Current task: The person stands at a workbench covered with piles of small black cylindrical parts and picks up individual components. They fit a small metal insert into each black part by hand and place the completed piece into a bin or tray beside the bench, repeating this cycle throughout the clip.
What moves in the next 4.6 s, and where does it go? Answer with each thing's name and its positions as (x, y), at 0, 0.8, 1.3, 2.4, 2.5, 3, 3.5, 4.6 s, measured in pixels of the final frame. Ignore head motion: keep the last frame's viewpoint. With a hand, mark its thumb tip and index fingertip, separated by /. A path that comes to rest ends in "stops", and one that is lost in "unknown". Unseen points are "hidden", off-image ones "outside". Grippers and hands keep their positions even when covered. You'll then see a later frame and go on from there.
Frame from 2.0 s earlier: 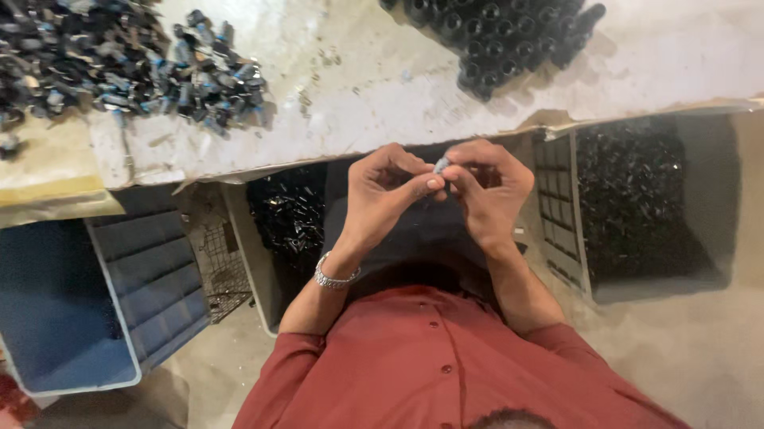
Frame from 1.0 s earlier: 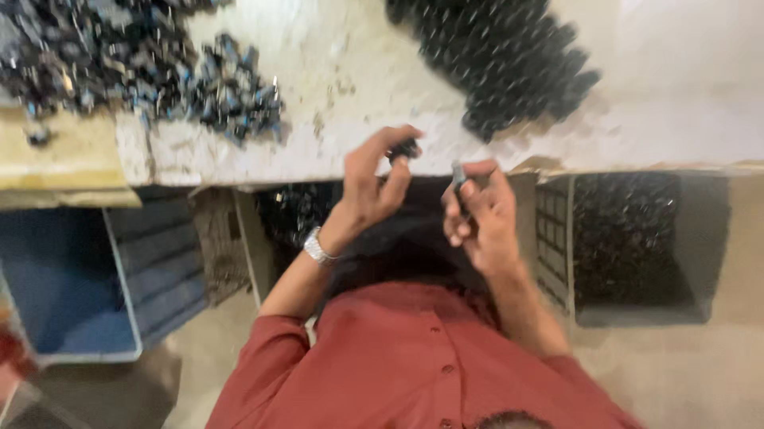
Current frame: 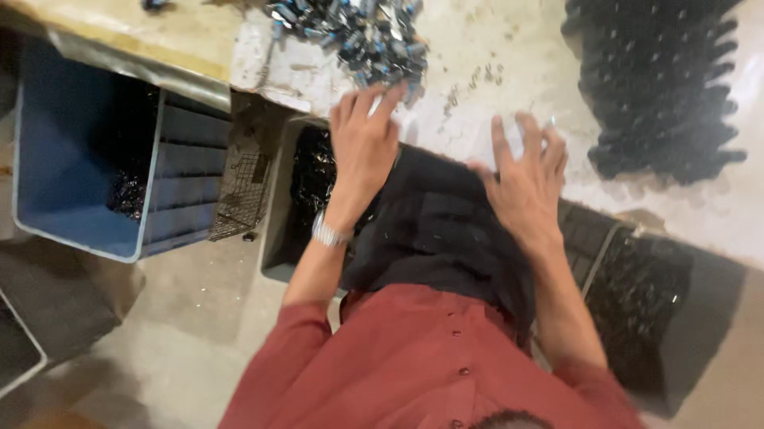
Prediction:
lock cylinder with key: hidden (484, 149) (489, 169) (561, 190) (543, 195) hidden hidden hidden
black cylindrical housing: hidden hidden hidden (537, 153) (519, 175) hidden hidden hidden
lock cylinder with key: hidden (412, 117) (412, 117) (412, 117) (412, 117) (412, 117) (409, 126) (482, 175)
left hand: (385, 125)/(396, 96) (476, 146)/(491, 140) (482, 169)/(494, 163) (514, 156)/(556, 129) (497, 183)/(527, 144) (383, 192)/(404, 163) (409, 135)/(408, 116) (482, 170)/(488, 165)
right hand: (477, 168)/(496, 123) (530, 162)/(522, 144) (499, 165)/(505, 158) (570, 198)/(567, 190) (553, 202)/(555, 195) (455, 192)/(462, 184) (524, 146)/(529, 140) (517, 177)/(536, 165)

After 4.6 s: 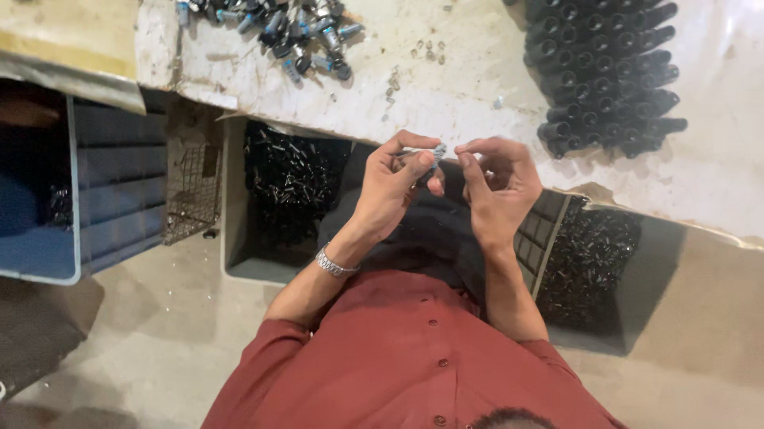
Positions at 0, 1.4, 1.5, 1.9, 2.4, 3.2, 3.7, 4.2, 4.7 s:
lock cylinder with key: (432, 158) (487, 167) (470, 177) hidden hidden hidden hidden hidden hidden
black cylindrical housing: hidden (470, 151) (454, 168) hidden hidden hidden hidden hidden hidden
lock cylinder with key: hidden hidden hidden hidden (333, 60) (372, 92) (402, 127) (439, 172) (449, 179)
left hand: (429, 156)/(436, 149) (465, 156)/(494, 128) (447, 174)/(473, 150) (423, 194)/(438, 181) (309, 178)/(317, 161) (353, 106)/(353, 85) (391, 127)/(377, 74) (431, 156)/(433, 124) (439, 164)/(439, 159)
right hand: (466, 160)/(483, 146) (513, 189)/(506, 175) (494, 195)/(491, 183) (445, 216)/(455, 198) (400, 128)/(403, 88) (417, 155)/(428, 108) (476, 169)/(474, 162) (458, 167)/(467, 161) (458, 181)/(468, 179)

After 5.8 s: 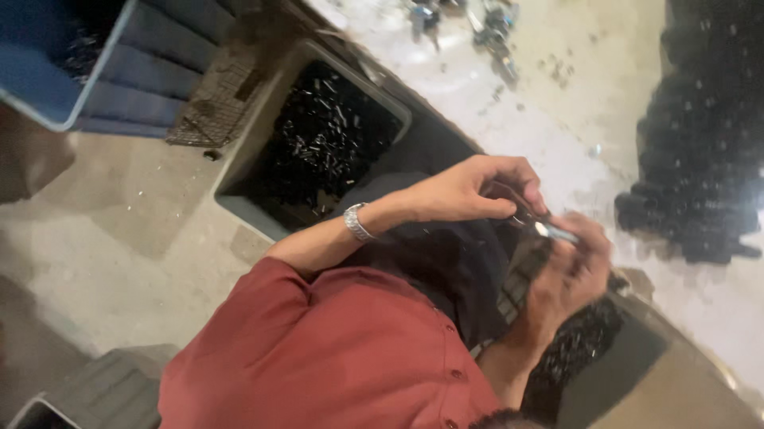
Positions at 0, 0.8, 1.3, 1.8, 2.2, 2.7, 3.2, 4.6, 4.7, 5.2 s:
lock cylinder with key: (556, 234) (615, 270) (597, 254) hidden hidden hidden hidden hidden hidden hidden
black cylindrical housing: hidden outside (622, 147) hidden hidden hidden hidden hidden hidden hidden
lock cylinder with key: (503, 64) (503, 64) (503, 64) (503, 64) (503, 64) (529, 67) (507, 207) (566, 243) (534, 229) hidden
black cylindrical housing: hidden hidden hidden hidden hidden hidden hidden (552, 181) (529, 209) hidden
left hand: (518, 212)/(536, 199) outside (608, 164)/(642, 161) (496, 240)/(580, 216) (379, 167)/(416, 152) (524, 75)/(543, 60) (501, 210)/(519, 197) (553, 192)/(563, 175) (520, 212)/(541, 206) (469, 203)/(486, 189)
right hand: (566, 241)/(566, 228) (615, 290)/(635, 243) (597, 271)/(610, 250) (517, 236)/(526, 240) (498, 171)/(521, 156) (551, 223)/(559, 221) (524, 216)/(536, 215) (577, 260)/(588, 240) (547, 246)/(552, 236) (464, 225)/(459, 202)

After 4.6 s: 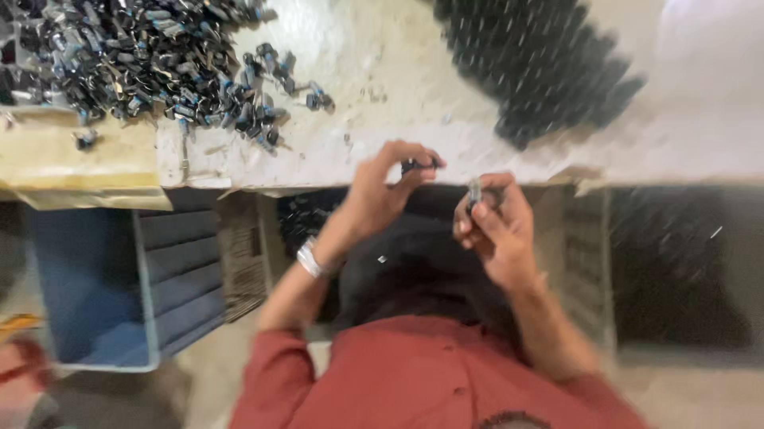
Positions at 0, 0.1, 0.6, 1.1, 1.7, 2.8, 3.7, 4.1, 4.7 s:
lock cylinder with key: (474, 195) (447, 203) hidden hidden hidden hidden hidden hidden hidden
black cylindrical housing: (417, 166) (414, 199) hidden hidden hidden hidden hidden hidden hidden
lock cylinder with key: (318, 98) (318, 98) (318, 98) (311, 96) (422, 206) (504, 197) (297, 241) hidden hidden
black cylindrical housing: hidden hidden hidden hidden hidden (416, 2) (290, 246) hidden hidden
lock cylinder with key: hidden hidden hidden hidden hidden (292, 58) (293, 61) (293, 62) (317, 174)
left hand: (427, 171)/(418, 156) (415, 203)/(414, 191) (377, 226)/(375, 209) (319, 102)/(303, 92) (405, 211)/(420, 205) (426, 12)/outside (290, 241)/(298, 218) (275, 65)/(276, 35) (312, 162)/(323, 157)
right hand: (478, 206)/(479, 183) (455, 212)/(456, 200) (384, 244)/(373, 230) (380, 195)/(367, 155) (428, 204)/(431, 196) (510, 213)/(512, 193) (375, 167)/(384, 151) (404, 142)/(402, 122) (383, 144)/(381, 136)

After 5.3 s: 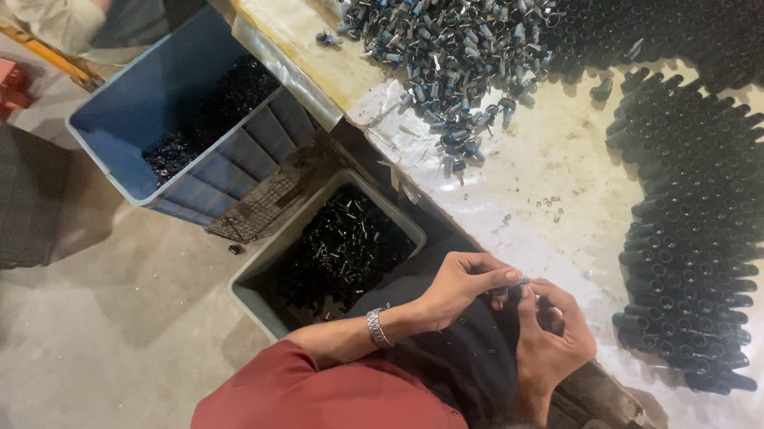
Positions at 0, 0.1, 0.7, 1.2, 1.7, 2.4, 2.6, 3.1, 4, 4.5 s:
lock cylinder with key: (513, 285) (518, 285) (602, 377) (582, 351) hidden hidden hidden hidden hidden hidden
black cylindrical housing: hidden hidden (622, 202) (564, 329) hidden hidden hidden hidden hidden hidden
lock cylinder with key: hidden hidden hidden hidden hidden (515, 182) (534, 293) (535, 318) (594, 376) (597, 363)
black cylindrical housing: hidden hidden hidden hidden hidden hidden hidden hidden (660, 241) (589, 297)
left hand: (512, 274)/(517, 277) (514, 277)/(519, 278) (642, 223)/(646, 207) (559, 342)/(560, 325) (482, 297)/(501, 291) (515, 191)/(522, 179) (537, 305)/(544, 279) (524, 314)/(537, 310) (649, 245)/(668, 235) (566, 292)/(614, 296)
right hand: (527, 287)/(534, 286) (529, 290)/(537, 287) (606, 375)/(598, 364) (578, 367)/(574, 359) (485, 317)/(491, 311) (566, 342)/(565, 341) (549, 341)/(555, 336) (533, 329)/(544, 327) (584, 384)/(599, 367) (602, 377)/(603, 369)

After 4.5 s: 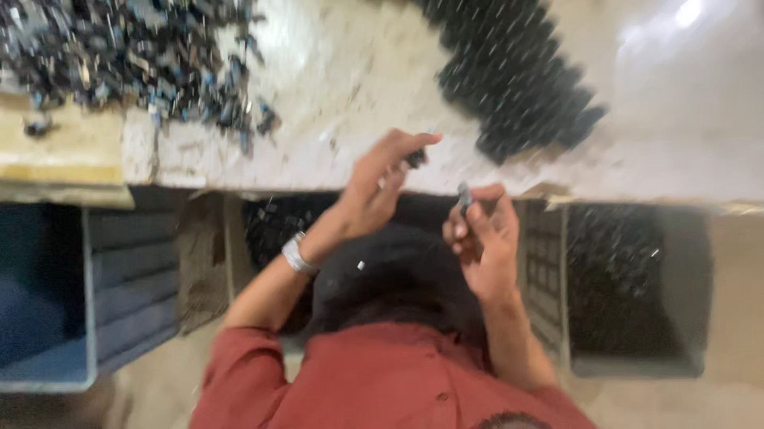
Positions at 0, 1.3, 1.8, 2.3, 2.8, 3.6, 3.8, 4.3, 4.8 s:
lock cylinder with key: (266, 119) (311, 134) (388, 205) (402, 201) (462, 214) hidden hidden hidden hidden
black cylindrical housing: hidden hidden hidden hidden (450, 62) (400, 196) (388, 227) hidden hidden
lock cylinder with key: hidden hidden hidden hidden hidden hidden hidden (240, 124) (277, 118)
left hand: (398, 167)/(428, 138) (312, 148)/(308, 136) (383, 217)/(368, 200) (374, 225)/(381, 203) (444, 79)/(451, 49) (401, 247)/(429, 209) (371, 233)/(371, 232) (244, 120)/(228, 101) (269, 119)/(266, 107)
right hand: (474, 207)/(473, 199) (439, 183)/(434, 180) (409, 202)/(413, 191) (411, 204)/(407, 193) (481, 209)/(475, 201) (412, 238)/(404, 235) (371, 242)/(374, 233) (355, 196)/(350, 157) (415, 193)/(422, 183)

